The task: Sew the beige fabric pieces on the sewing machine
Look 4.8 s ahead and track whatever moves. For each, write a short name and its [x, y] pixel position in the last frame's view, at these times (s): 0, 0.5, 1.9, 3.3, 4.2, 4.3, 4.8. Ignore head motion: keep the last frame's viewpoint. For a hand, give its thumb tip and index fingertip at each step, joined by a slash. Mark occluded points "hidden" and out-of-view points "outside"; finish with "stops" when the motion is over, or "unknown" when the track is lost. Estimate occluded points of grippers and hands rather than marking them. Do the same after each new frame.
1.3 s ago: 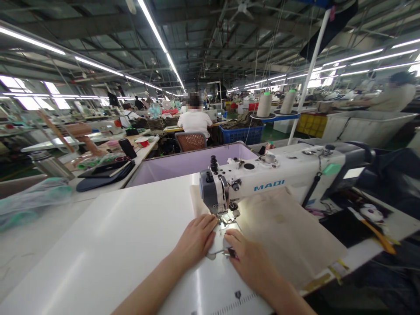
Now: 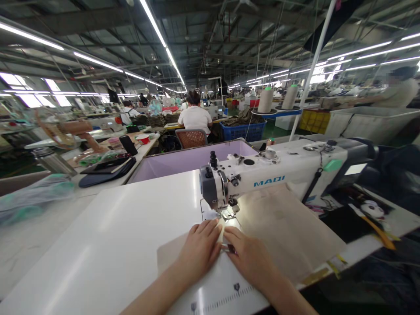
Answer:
beige fabric piece: [187, 254] [189, 253] [190, 220] [195, 236] [193, 247] [193, 244] [194, 238]
small thread snips: [229, 248] [229, 248] [227, 247] [245, 244] [230, 260] [229, 259] [228, 256]
left hand: [218, 245]/[224, 229] [218, 242]/[226, 227] [214, 227]/[221, 219] [179, 239]/[177, 242] [224, 250]/[228, 232] [223, 248]/[227, 230] [222, 243]/[226, 225]
right hand: [231, 250]/[221, 238] [231, 249]/[220, 238] [230, 247]/[220, 237] [242, 243]/[231, 232] [237, 260]/[227, 260] [235, 257]/[225, 257] [235, 255]/[225, 253]

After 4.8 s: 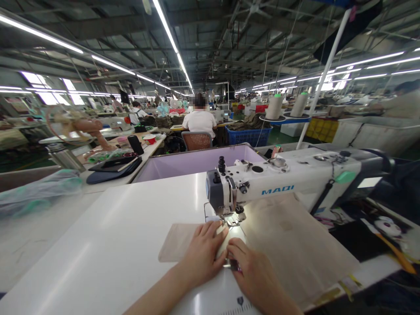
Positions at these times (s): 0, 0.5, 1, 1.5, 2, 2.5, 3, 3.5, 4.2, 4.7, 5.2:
beige fabric piece: [197, 242] [198, 243] [198, 242] [197, 223] [194, 216] [192, 222] [226, 276] [223, 264] [220, 257] [226, 281] [226, 277]
small thread snips: [232, 264] [232, 262] [237, 272] [231, 248] [231, 251] [231, 252] [236, 264] [230, 251] [229, 254] [234, 270] [233, 268]
left hand: [225, 250]/[231, 232] [225, 250]/[231, 231] [225, 269]/[234, 254] [222, 244]/[227, 242] [219, 238]/[226, 229] [219, 239]/[225, 232] [223, 260]/[235, 248] [219, 243]/[226, 237] [221, 244]/[224, 225] [226, 278]/[229, 244] [223, 273]/[228, 241]
right hand: [239, 264]/[228, 261] [239, 261]/[229, 260] [242, 269]/[228, 261] [235, 248]/[224, 241] [236, 253]/[223, 241] [237, 255]/[223, 240] [242, 266]/[226, 254] [235, 252]/[222, 242] [233, 254]/[223, 246] [240, 274]/[225, 258] [240, 273]/[225, 259]

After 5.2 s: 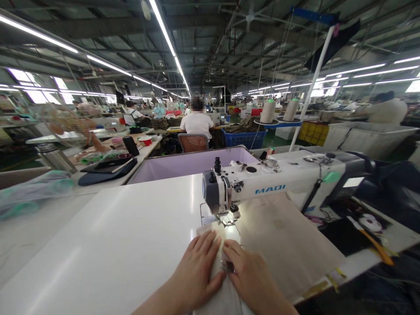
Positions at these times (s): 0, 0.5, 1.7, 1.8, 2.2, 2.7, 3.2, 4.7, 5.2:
beige fabric piece: [221, 276] [220, 274] [216, 244] [216, 244] [213, 266] [208, 279] [189, 258] [189, 268] [183, 190]
small thread snips: [228, 266] [228, 262] [225, 244] [225, 245] [238, 257] [248, 253] [245, 247] [250, 245] [276, 251]
left hand: [218, 272]/[223, 240] [220, 271]/[224, 241] [218, 249]/[221, 227] [219, 249]/[221, 227] [214, 280]/[219, 243] [177, 279]/[191, 269] [166, 250]/[168, 248] [163, 257]/[161, 237] [191, 217]/[196, 206]
right hand: [235, 271]/[221, 257] [234, 266]/[221, 255] [229, 246]/[220, 240] [229, 247]/[219, 240] [238, 255]/[229, 245] [238, 244]/[230, 245] [229, 254]/[229, 236] [236, 244]/[234, 232] [260, 240]/[255, 246]

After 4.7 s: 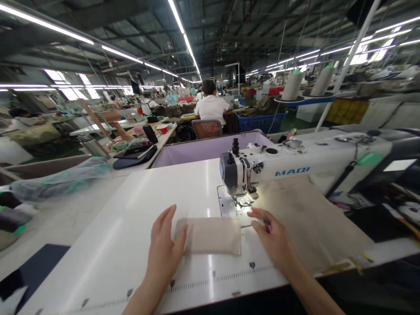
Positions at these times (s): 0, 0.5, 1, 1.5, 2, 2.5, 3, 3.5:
beige fabric piece: [210, 236] [200, 172] hidden hidden hidden hidden hidden hidden
beige fabric piece: [312, 219] [308, 214] [304, 215] [297, 225] [265, 258] [237, 257] [227, 232] [221, 235]
small thread snips: [266, 222] [293, 229] [280, 223] [314, 214] [250, 266] [262, 262] [270, 236] [267, 235]
left hand: [187, 226]/[184, 211] [209, 196]/[213, 186] [219, 209]/[222, 200] [217, 209]/[221, 201] [230, 249]/[246, 246] [218, 289]/[236, 276] [206, 234]/[204, 248] [197, 235]/[194, 226]
right hand: [253, 220]/[251, 211] [277, 219]/[272, 224] [281, 226]/[280, 227] [299, 211]/[298, 219] [243, 262]/[242, 266] [256, 260]/[248, 261] [253, 237]/[256, 218] [249, 234]/[249, 232]

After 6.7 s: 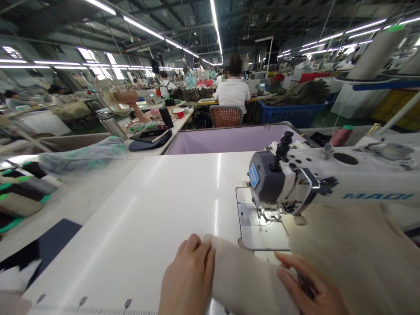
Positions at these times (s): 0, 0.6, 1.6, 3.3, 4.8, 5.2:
beige fabric piece: [248, 278] [248, 280] [245, 274] [247, 270] [241, 272] [241, 259]
small thread snips: hidden [310, 300] [306, 308] [303, 298] [313, 311] [293, 246]
left hand: [212, 248]/[215, 257] [214, 270]/[215, 254] [210, 274]/[216, 266] [222, 293]/[221, 249] [194, 274]/[213, 262] [210, 246]/[196, 262]

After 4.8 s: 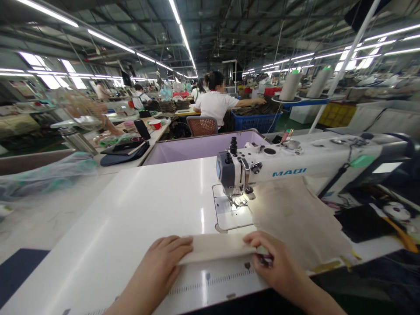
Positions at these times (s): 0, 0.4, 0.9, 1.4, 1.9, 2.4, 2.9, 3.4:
beige fabric piece: [217, 248] [217, 239] [220, 237] [216, 236] [218, 236] [225, 234] [218, 236] [221, 235]
small thread snips: [264, 258] [254, 220] [251, 214] [220, 243] [230, 234] [254, 223] [245, 242] hidden
left hand: [178, 259]/[194, 248] [191, 235]/[180, 251] [193, 245]/[203, 235] [193, 245]/[207, 236] [207, 238]/[215, 221] [207, 239]/[214, 223] [211, 255]/[212, 223] [204, 252]/[208, 223]
right hand: [257, 255]/[252, 252] [245, 220]/[246, 224] [248, 215]/[247, 214] [226, 241]/[215, 227] [239, 229]/[225, 219] [258, 225]/[244, 219] [249, 242]/[235, 233] [253, 246]/[237, 239]

